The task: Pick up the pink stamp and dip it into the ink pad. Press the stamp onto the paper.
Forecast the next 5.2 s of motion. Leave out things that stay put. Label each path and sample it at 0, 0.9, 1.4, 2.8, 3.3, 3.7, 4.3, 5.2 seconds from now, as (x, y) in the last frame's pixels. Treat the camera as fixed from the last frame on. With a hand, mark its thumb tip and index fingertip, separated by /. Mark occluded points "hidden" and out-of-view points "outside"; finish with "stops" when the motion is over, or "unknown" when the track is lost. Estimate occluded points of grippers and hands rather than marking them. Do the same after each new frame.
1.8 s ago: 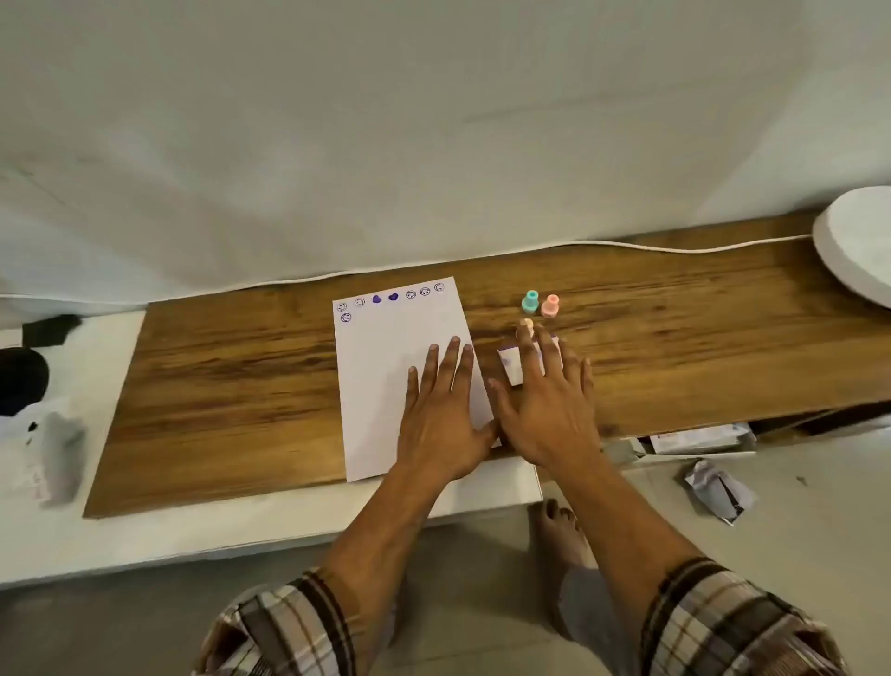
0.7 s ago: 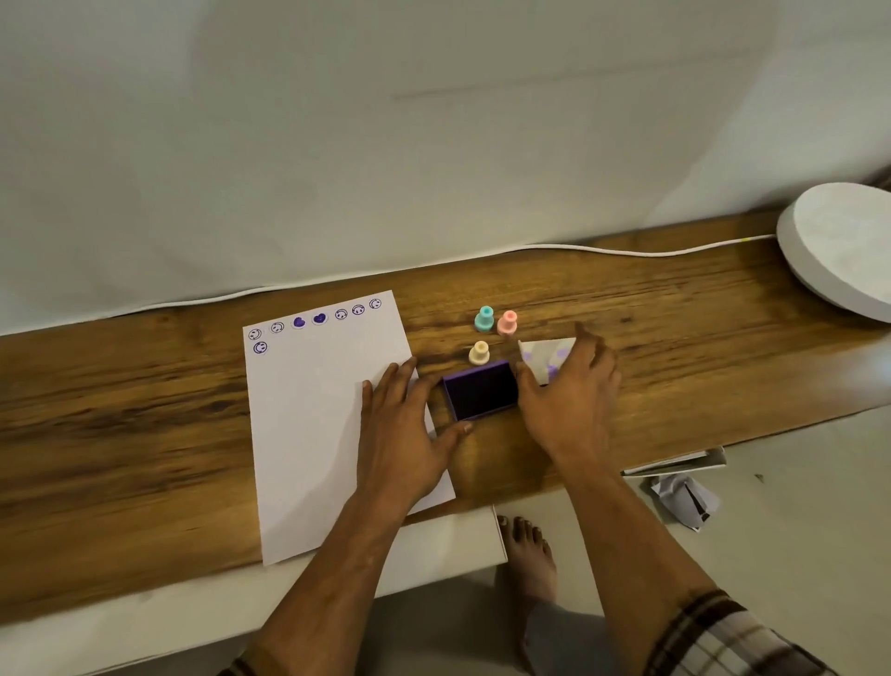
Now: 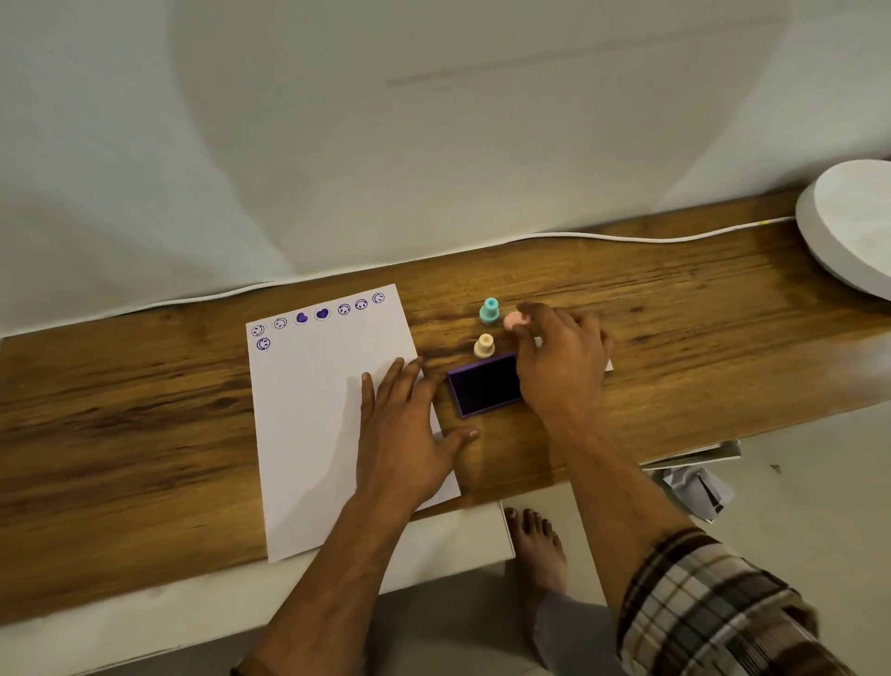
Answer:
white stamped paper sheet: (345, 417) (345, 417) (345, 417) (345, 417) (345, 417) (345, 417) (372, 450) (380, 444)
pink stamp: (517, 321) (450, 362) (479, 362) (460, 376) (369, 355) (333, 401) (333, 381) (303, 368)
small pink stamp cap: hidden (434, 364) (425, 375) (449, 419) (341, 398) (269, 406) (292, 426) (289, 426)
left hand: (478, 419)/(438, 362) (438, 370)/(431, 351) (428, 376)/(420, 359) (458, 418)/(455, 393) (338, 399)/(337, 374) (277, 412)/(267, 385) (295, 430)/(297, 397) (291, 429)/(293, 396)
right hand: (523, 324)/(530, 303) (456, 369)/(453, 340) (479, 365)/(478, 340) (464, 374)/(461, 360) (367, 363)/(370, 340) (334, 408)/(341, 390) (323, 383)/(330, 357) (301, 368)/(304, 350)

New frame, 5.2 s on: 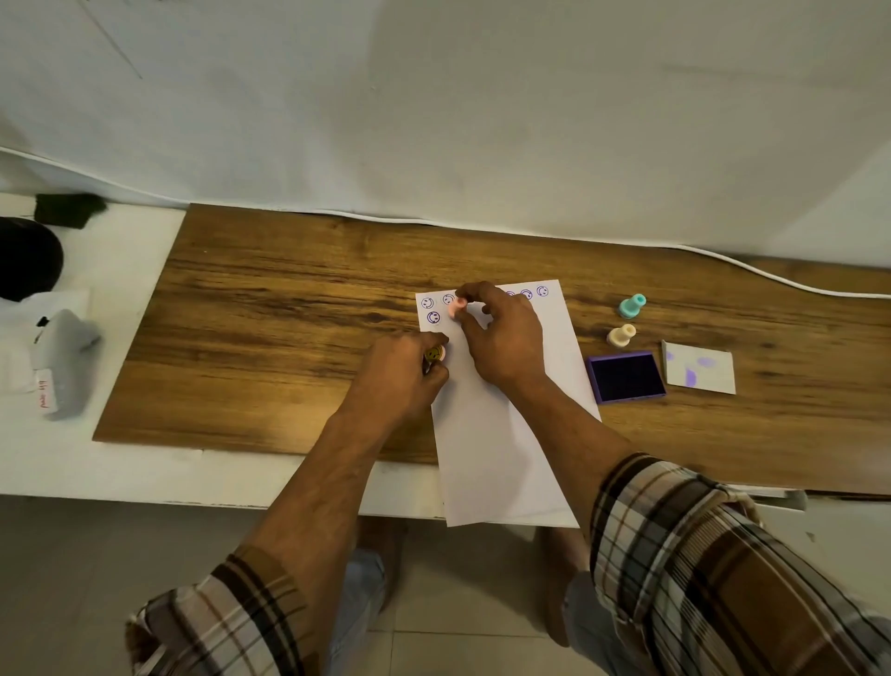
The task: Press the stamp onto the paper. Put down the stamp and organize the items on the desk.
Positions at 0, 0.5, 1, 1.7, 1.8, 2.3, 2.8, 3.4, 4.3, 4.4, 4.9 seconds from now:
pink stamp: (457, 308) (456, 310) (457, 309) (471, 294) (526, 286) (541, 354) (539, 348) (540, 354) (587, 300) stops
small pink stamp cap: (436, 355) (436, 355) (435, 355) (437, 355) (440, 341) (499, 332) (525, 346) (535, 350) hidden hidden hidden
left hand: (441, 358)/(443, 330) (440, 359)/(443, 330) (442, 359)/(442, 333) (441, 356)/(444, 329) (444, 348)/(448, 319) (501, 346)/(496, 323) (522, 352)/(520, 331) (526, 358)/(531, 331) (509, 393)/(513, 359) (509, 391)/(513, 358) (513, 385)/(515, 358)
right hand: (457, 307)/(461, 292) (457, 308)/(457, 294) (458, 321)/(461, 300) (481, 293)/(484, 279) (521, 287)/(534, 278) (546, 364)/(556, 337) (548, 359)/(554, 333) (558, 357)/(550, 352) (619, 288)/(633, 261) (666, 306)/(691, 280) (662, 352)/(739, 335)

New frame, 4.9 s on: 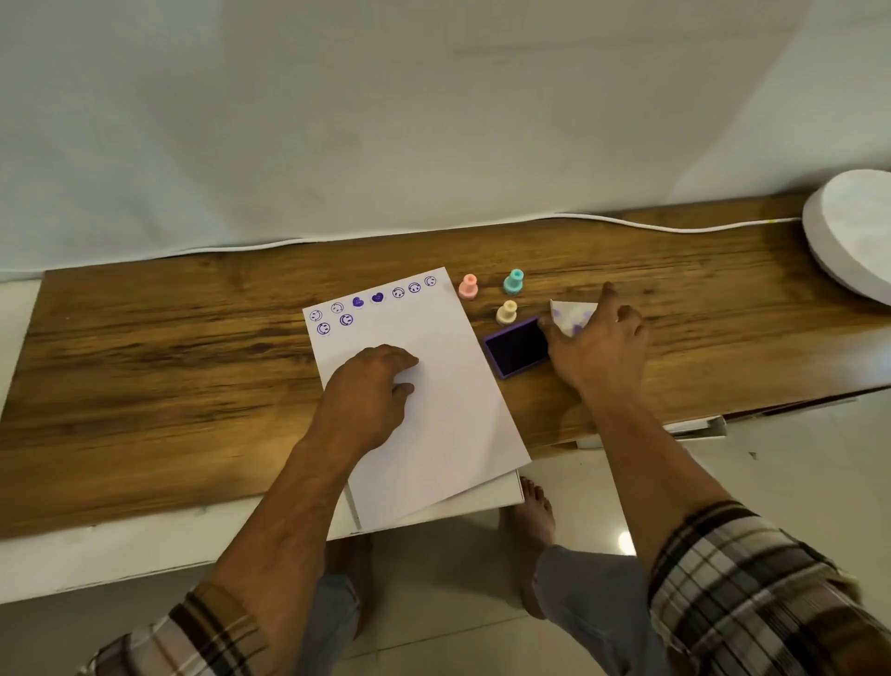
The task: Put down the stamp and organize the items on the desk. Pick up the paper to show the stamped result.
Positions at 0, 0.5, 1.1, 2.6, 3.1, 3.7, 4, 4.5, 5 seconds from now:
white stamped paper sheet: (408, 390) (408, 390) (408, 390) (390, 386) (389, 383) (393, 372) (377, 372) (370, 352) (350, 305)
ink-stained white ink pad lid: (582, 321) (582, 316) (523, 348) stops
left hand: (407, 384)/(407, 357) (407, 387)/(405, 360) (402, 385)/(402, 360) (380, 371)/(325, 324) (400, 354)/(330, 316) (369, 361)/(299, 341) (325, 369)/(322, 363) (306, 361)/(300, 358) (211, 324)/(211, 317)
right hand: (544, 320)/(612, 288) (550, 307)/(625, 283) (485, 353)/(549, 300) (391, 386)/(404, 343) (396, 383)/(403, 340) (415, 385)/(414, 320) (409, 359)/(424, 313) (442, 315)/(451, 305) (511, 245)/(518, 242)

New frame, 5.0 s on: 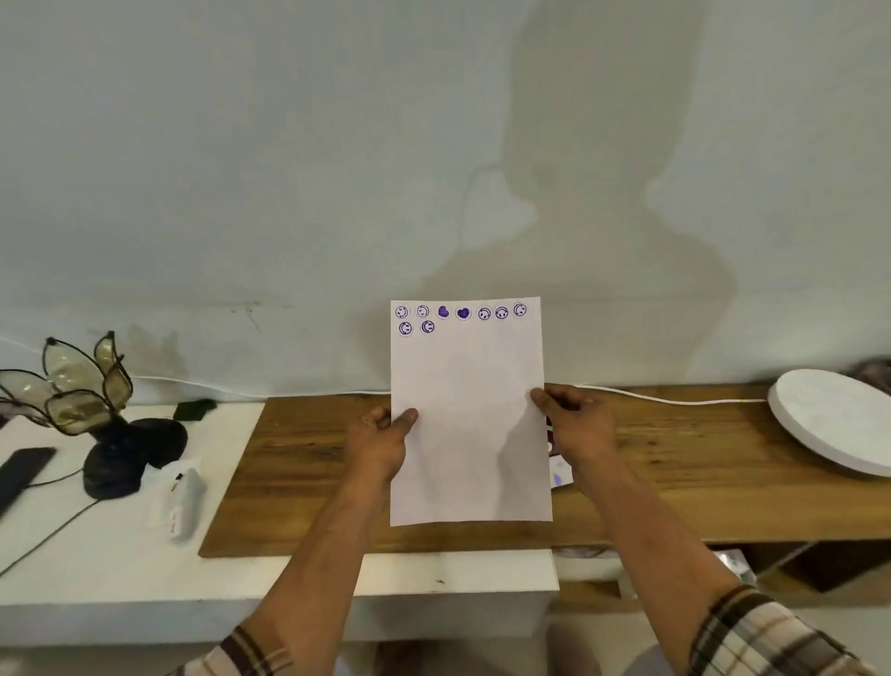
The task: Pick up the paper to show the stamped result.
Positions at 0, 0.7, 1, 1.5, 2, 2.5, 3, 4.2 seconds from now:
white stamped paper sheet: (468, 408) (519, 283) (523, 267) (516, 271) (505, 285) (478, 382) (470, 427) (457, 480)
left hand: (414, 411)/(410, 410) (396, 273)/(391, 266) (392, 259)/(385, 248) (391, 269)/(383, 256) (394, 291)/(389, 279) (404, 386)/(398, 389) (412, 462)/(406, 458) (412, 496)/(408, 482)
right hand: (535, 390)/(538, 389) (654, 248)/(657, 236) (685, 220)/(688, 204) (674, 233)/(679, 215) (645, 263)/(644, 249) (573, 397)/(573, 394) (535, 443)/(538, 441) (502, 490)/(507, 477)

